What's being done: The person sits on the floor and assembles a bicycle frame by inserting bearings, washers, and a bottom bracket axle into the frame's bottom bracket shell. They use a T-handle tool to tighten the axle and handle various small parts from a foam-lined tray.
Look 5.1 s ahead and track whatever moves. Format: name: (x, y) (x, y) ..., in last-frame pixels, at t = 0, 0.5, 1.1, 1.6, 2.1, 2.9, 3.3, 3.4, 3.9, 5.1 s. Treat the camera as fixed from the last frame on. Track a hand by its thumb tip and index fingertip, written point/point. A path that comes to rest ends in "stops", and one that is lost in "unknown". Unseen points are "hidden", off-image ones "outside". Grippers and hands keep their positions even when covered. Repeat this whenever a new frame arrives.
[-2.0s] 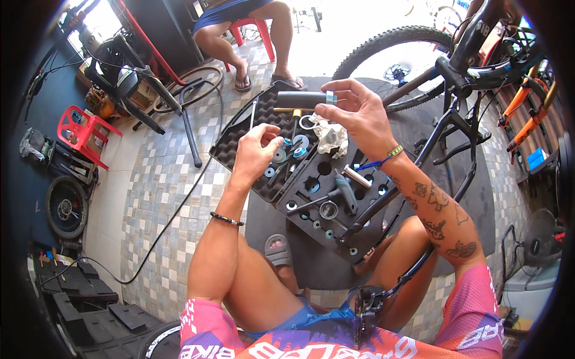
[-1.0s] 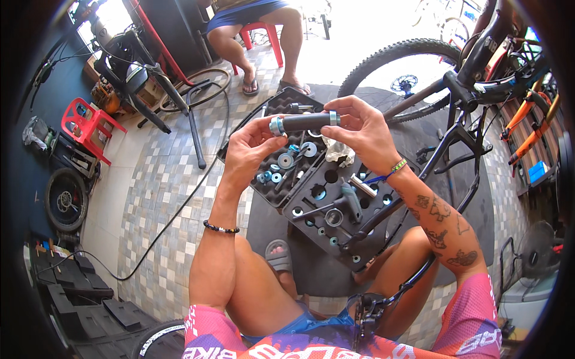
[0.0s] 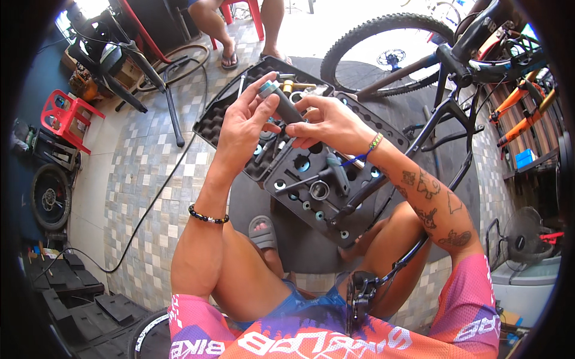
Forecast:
dark cylindrical bearing press handle: (286, 108) (302, 88) (295, 107) (288, 120) (278, 125) (274, 135) (271, 108) (272, 97) (258, 107) (200, 116)
blue and silver end cap: (268, 90) (301, 67) (289, 89) (276, 104) (266, 109) (256, 124) (255, 92) (262, 85) (236, 105) (179, 120)
long threaded steel rod: (241, 86) (230, 79) (222, 74) (210, 83) (237, 71) (216, 93) (251, 84) (304, 109) (289, 119) (257, 112)
left hand: (275, 95)/(274, 74) (235, 78)/(238, 72) (227, 83)/(224, 79) (208, 72)/(206, 65) (249, 91)/(250, 71) (210, 84)/(185, 64) (258, 101)/(244, 74) (283, 105)/(259, 77) (253, 98)/(241, 97) (223, 105)/(185, 106)
right hand: (288, 127)/(291, 117) (293, 113)/(292, 99) (290, 129)/(290, 117) (287, 141)/(290, 131) (283, 149)/(283, 136) (283, 154)/(283, 137) (281, 134)/(285, 121) (288, 122)/(294, 103) (298, 120)/(300, 120) (324, 199)/(311, 183)

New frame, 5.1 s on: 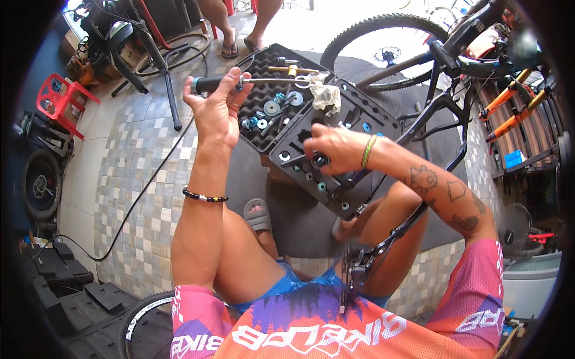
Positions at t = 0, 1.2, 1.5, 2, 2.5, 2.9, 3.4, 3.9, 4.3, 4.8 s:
dark cylindrical bearing press handle: (213, 85) (196, 94) (191, 101) (217, 86) (216, 80) (217, 84) (216, 85) (220, 85) (216, 80) (222, 73)
blue and silver end cap: (195, 85) (183, 103) (178, 110) (186, 105) (194, 100) (202, 96) (201, 93) hidden hidden hidden
long threaded steel rod: (272, 81) (237, 63) (229, 66) (237, 59) (236, 55) (245, 60) (242, 68) (240, 55) (222, 67) (239, 53)
black ring-shaped press cup: (320, 160) (267, 73) (245, 41) (226, 51) (274, 25) (262, 25) (241, 57) (228, 63) (217, 64) (225, 58)
left hand: (239, 74)/(198, 77) (204, 73)/(190, 89) (200, 80)/(182, 105) (205, 70)/(216, 74) (202, 70)/(211, 74) (210, 71)/(216, 79) (212, 71)/(209, 83) (209, 68)/(230, 65) (191, 68)/(223, 59) (201, 62)/(228, 53)
right hand: (325, 171)/(313, 156) (267, 73)/(272, 62) (251, 43)/(259, 37) (244, 70)/(240, 59) (262, 40)/(269, 14) (257, 41)/(257, 7) (245, 75)/(237, 49) (231, 82)/(228, 52) (223, 81)/(213, 53) (230, 75)/(223, 46)

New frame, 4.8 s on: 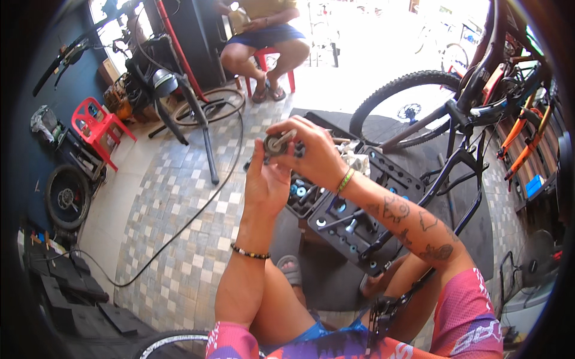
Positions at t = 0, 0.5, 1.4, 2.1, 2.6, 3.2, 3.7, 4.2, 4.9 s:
dark cylindrical bearing press handle: (270, 155) (237, 166) (253, 160) (290, 165) (421, 150) (303, 162) (288, 164) (287, 162) (304, 169)
blue and silver end cap: hidden hidden hidden (279, 155) (414, 140) hidden hidden (278, 153) hidden
long threaded steel rod: (285, 138) (242, 146) (259, 144) (316, 186) (437, 174) hidden hidden hidden hidden
black ring-shaped press cup: (275, 144) (238, 152) (255, 148) (303, 176) (429, 162) (319, 175) (305, 177) (302, 175) (316, 159)
left hand: (252, 142)/(274, 135) (221, 152)/(235, 148) (237, 147)/(250, 144) (300, 169)/(280, 156) outside/(351, 309) (280, 124)/(269, 100) (298, 165)/(277, 148) (287, 157)/(270, 151) (328, 173)/(320, 145)
right hand: (277, 158)/(272, 131) (334, 161)/(260, 210) (440, 158)/outside (392, 202)/(270, 298) (499, 190)/(384, 324) (433, 164)/(316, 204) (310, 195)/(317, 186) (310, 186)/(314, 178) (317, 152)/(330, 149)

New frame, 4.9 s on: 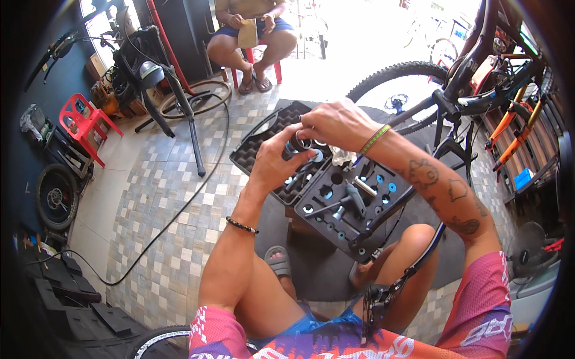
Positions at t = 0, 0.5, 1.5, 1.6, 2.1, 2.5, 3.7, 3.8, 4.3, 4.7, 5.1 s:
dark cylindrical bearing press handle: (290, 150) (307, 160) hidden hidden hidden hidden hidden hidden (322, 318) (361, 298) (367, 268)
blue and silver end cap: hidden hidden hidden hidden hidden hidden hidden hidden hidden (364, 316) (378, 284)
long threaded steel rod: hidden hidden (346, 218) (341, 208) (317, 194) (301, 189) (225, 213) (250, 242) (333, 262) (352, 249) (340, 222)
black ring-shaped press cup: (303, 141) (322, 149) (318, 223) (315, 214) (288, 203) (268, 199) (194, 241) (220, 268) (326, 288) (356, 269) (353, 242)
black bicycle frame with rear swingarm: (448, 144) (448, 144) (455, 148) (461, 146) (459, 148) (469, 152) (445, 147) (441, 148) (429, 142) stops
left hand: (315, 154)/(306, 127) (328, 155)/(320, 135) (329, 238)/(318, 216) (323, 228)/(311, 206) (299, 217)/(282, 194) (284, 221)/(266, 193) (213, 260)/(201, 245) (237, 283)/(227, 264) (323, 282)/(332, 291) (348, 263)/(363, 269) (338, 240)/(361, 237)
right hand: (303, 134)/(317, 130) (321, 147)/(335, 137) (417, 233)/(420, 222) (399, 229)/(406, 214) (378, 249)/(381, 232) (433, 253)/(434, 254) (375, 174)/(380, 177) (373, 185)/(378, 182) (353, 233)/(361, 202) (358, 229)/(360, 215) (368, 229)/(361, 221)

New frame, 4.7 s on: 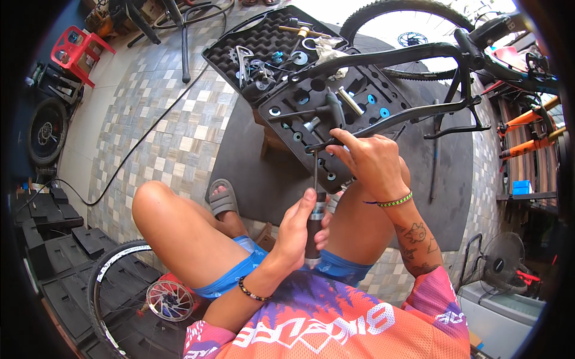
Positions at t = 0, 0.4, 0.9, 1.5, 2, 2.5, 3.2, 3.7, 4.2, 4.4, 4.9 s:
dark cylindrical bearing press handle: (314, 236) (328, 201) (323, 205) (325, 215) (314, 261) (316, 268) (316, 240) (324, 208) (318, 215) (319, 215) (327, 214)
blue and silver end cap: (312, 261) (337, 227) (329, 231) (328, 240) (308, 286) (304, 291) (313, 268) (330, 234) (321, 240) (323, 240) (330, 240)
long threaded steel rod: (316, 171) (307, 135) (307, 136) (315, 149) (324, 205) (338, 210) (319, 175) (306, 143) (304, 147) (305, 149) (309, 149)
black ring-shaped press cup: (317, 197) (319, 163) (317, 165) (322, 176) (326, 179) (349, 174) (320, 202) (317, 167) (313, 175) (315, 176) (322, 179)
black bicycle frame with rear swingarm: (436, 79) (436, 77) (430, 79) (428, 77) (434, 79) (434, 79) (434, 79) (437, 93) (433, 94) (431, 93) (442, 90)
left hand: (308, 188)/(328, 200) (301, 156)/(332, 160) (300, 159)/(329, 164) (307, 171)/(334, 181) (309, 218)/(335, 227) (321, 227)/(346, 236) (303, 192)/(333, 204) (297, 161)/(329, 169) (298, 169)/(322, 176) (302, 168)/(321, 178) (308, 169)/(324, 166)
right hand: (329, 149)/(335, 132) (342, 152)/(335, 139) (345, 154)/(337, 141) (333, 166)/(331, 151) (336, 170)/(337, 171) (352, 179)/(358, 158) (350, 160)/(345, 136) (346, 166)/(334, 151) (348, 169)/(337, 156) (347, 167)/(337, 153) (355, 99)/(360, 91)

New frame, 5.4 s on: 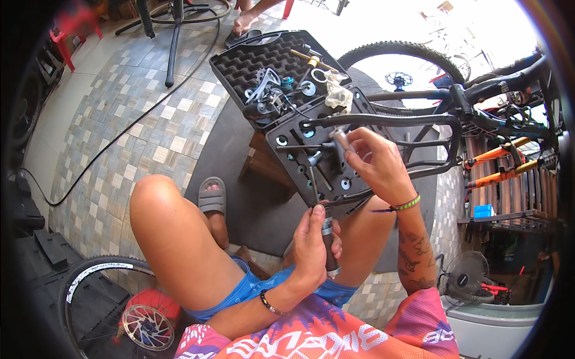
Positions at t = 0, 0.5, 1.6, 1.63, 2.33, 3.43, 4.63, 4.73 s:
dark cylindrical bearing press handle: (329, 249) (331, 250) (334, 253) (333, 253) (333, 250) (325, 253) (300, 299) (298, 301)
blue and silver end cap: (332, 271) (335, 272) (336, 274) (336, 274) (335, 271) (328, 275) (293, 318) (292, 320)
long threaded steel rod: (314, 185) (318, 190) (319, 196) (319, 198) hidden (318, 194) (324, 237) (325, 240)
black ring-shaped press cup: (324, 214) (326, 214) (329, 217) (328, 217) (326, 215) (324, 219) (315, 264) (315, 267)
silver cylindrical sleeve nut: (342, 144) (318, 151) (315, 166) (315, 170) (320, 184) (314, 161) (314, 150) (314, 150)
left hand: (317, 207)/(328, 204) (319, 206)/(332, 212) (322, 211)/(335, 216) (321, 210)/(335, 215) (326, 215)/(336, 215) (311, 218)/(333, 221) (298, 255)/(299, 235) (292, 255)/(300, 237)
right hand: (349, 151)/(347, 142) (314, 145)/(321, 151) (305, 167)/(309, 157) (305, 171)/(310, 163) (309, 183)/(310, 177) (307, 159)/(314, 144) (304, 288)/(295, 256) (305, 296)/(293, 261)

